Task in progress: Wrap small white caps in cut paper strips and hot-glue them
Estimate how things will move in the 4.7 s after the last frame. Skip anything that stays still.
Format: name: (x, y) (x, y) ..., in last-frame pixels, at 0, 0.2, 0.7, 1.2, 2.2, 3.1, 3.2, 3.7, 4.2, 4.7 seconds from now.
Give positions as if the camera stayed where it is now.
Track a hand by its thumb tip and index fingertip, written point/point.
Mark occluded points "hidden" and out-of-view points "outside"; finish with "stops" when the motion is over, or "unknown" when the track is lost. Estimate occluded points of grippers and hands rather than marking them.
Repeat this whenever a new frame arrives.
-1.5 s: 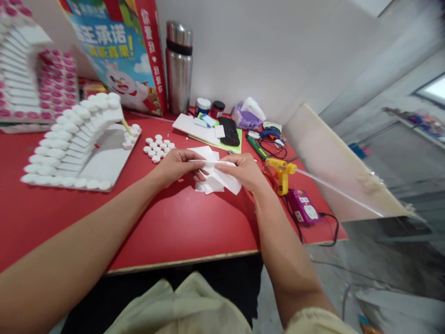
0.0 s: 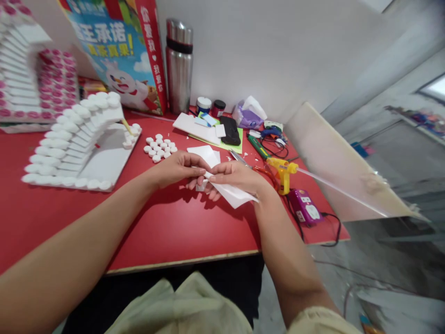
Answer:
white tissue paper strip: (230, 191) (231, 190) (230, 184) (225, 185) (226, 187) (217, 170) (218, 170) (222, 185) stops
left hand: (211, 174)/(209, 173) (211, 169)/(208, 171) (211, 176)/(202, 185) (205, 174)/(200, 178) (206, 172)/(202, 179) (207, 165)/(203, 171) (209, 166)/(205, 172) (202, 167)/(201, 173) (202, 170)/(207, 159) (208, 161)/(209, 173)
right hand: (206, 180)/(204, 184) (207, 177)/(214, 181) (209, 174)/(214, 180) (208, 169)/(214, 174) (209, 171)/(210, 175) (209, 166)/(211, 170) (210, 165)/(212, 169) (208, 166)/(210, 174) (203, 158)/(211, 170) (207, 159)/(210, 167)

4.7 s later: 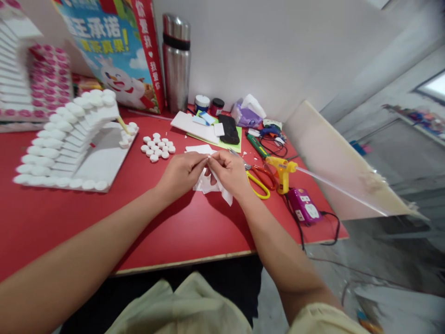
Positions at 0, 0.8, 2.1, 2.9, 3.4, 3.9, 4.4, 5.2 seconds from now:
white tissue paper strip: (222, 186) (217, 176) (218, 177) (214, 184) (218, 181) (214, 175) (220, 176) (220, 181)
left hand: (207, 160)/(207, 172) (203, 157)/(205, 163) (203, 160)/(205, 165) (203, 158)/(206, 166) (208, 158)/(210, 161) stops
right hand: (205, 158)/(208, 166) (210, 146)/(206, 161) (204, 156)/(207, 161) (203, 156)/(205, 164) (206, 156)/(208, 161) (204, 157)/(207, 162) (208, 149)/(206, 159) (201, 159)/(207, 163)

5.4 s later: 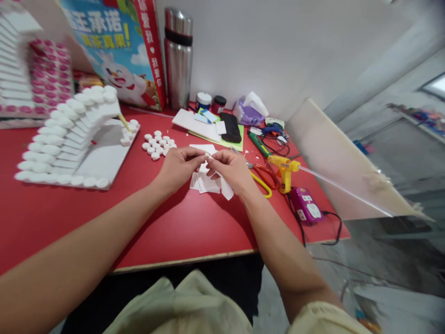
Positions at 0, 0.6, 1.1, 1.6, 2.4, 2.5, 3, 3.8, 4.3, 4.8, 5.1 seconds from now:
white tissue paper strip: (222, 180) (222, 174) (216, 177) (220, 176) (225, 173) (226, 174) (215, 173) (220, 176) (224, 176) (218, 173) (215, 171)
right hand: (202, 159)/(209, 162) (210, 160)/(213, 160) (208, 156)/(211, 161) (209, 153)/(212, 156) (221, 144)/(216, 153) (218, 147)/(212, 159) (204, 158)/(211, 166) (206, 161)/(216, 162) (212, 155)/(209, 163) (204, 163)/(210, 160) (201, 158)/(212, 163)

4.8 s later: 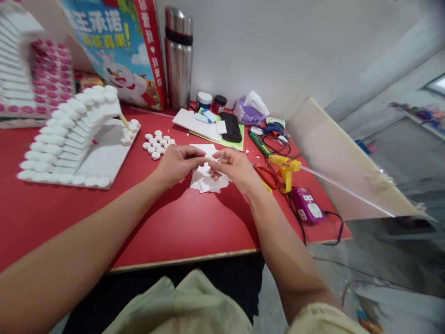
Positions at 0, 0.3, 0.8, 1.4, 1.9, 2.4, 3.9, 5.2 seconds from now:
right hand: (204, 162)/(211, 160) (201, 158)/(212, 162) (209, 148)/(211, 159) (206, 157)/(208, 163) (205, 156)/(210, 163) (210, 157)/(212, 163) (206, 158)/(210, 164) (235, 134)/(223, 142)

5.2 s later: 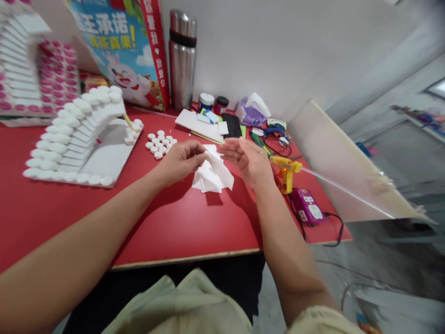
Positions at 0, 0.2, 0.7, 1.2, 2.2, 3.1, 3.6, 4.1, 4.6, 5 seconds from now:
white tissue paper strip: (220, 169) (221, 170) (219, 170) (217, 162) (220, 160) (223, 169) (218, 164) (216, 158) (215, 152) (217, 159)
left hand: (210, 158)/(205, 158) (211, 157)/(208, 159) (211, 158)/(207, 160) (209, 155)/(206, 158) (218, 161)/(216, 161) (213, 159)/(216, 160) (212, 155)/(212, 157) (213, 155)/(213, 156) (213, 154)/(220, 157) (217, 160)/(216, 158)
right hand: (237, 135)/(225, 143) (215, 149)/(207, 158) (209, 162)/(203, 157) (211, 156)/(212, 162) (213, 158)/(214, 163) (219, 151)/(212, 159) (212, 153)/(206, 158) (211, 156)/(216, 163) (212, 153)/(214, 161) (213, 158)/(216, 163)

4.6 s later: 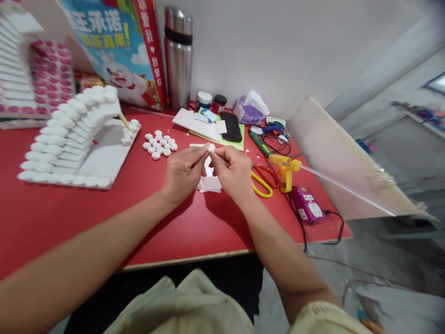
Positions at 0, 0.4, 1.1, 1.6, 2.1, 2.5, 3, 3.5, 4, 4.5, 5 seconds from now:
white tissue paper strip: (213, 151) (215, 159) (214, 158) (218, 162) (213, 159) (215, 156) (213, 152) (215, 158) (217, 156) (219, 158) (218, 161)
left hand: (211, 154)/(218, 157) (214, 160)/(214, 158) (210, 158)/(216, 159) (209, 154)/(210, 153) (208, 155)/(210, 157) (209, 154)/(212, 156) (211, 153)/(216, 153) (216, 160)/(215, 157) (209, 152)/(210, 150) (210, 156)/(211, 151) (210, 158)/(215, 157)
right hand: (209, 152)/(212, 161) (211, 158)/(214, 163) (211, 159)/(216, 165) (217, 149)/(205, 153) (209, 154)/(206, 151) (209, 153)/(216, 159) (209, 153)/(212, 158) (212, 157)/(214, 162) (225, 137)/(207, 155) (217, 150)/(211, 154) (215, 157)/(210, 153)

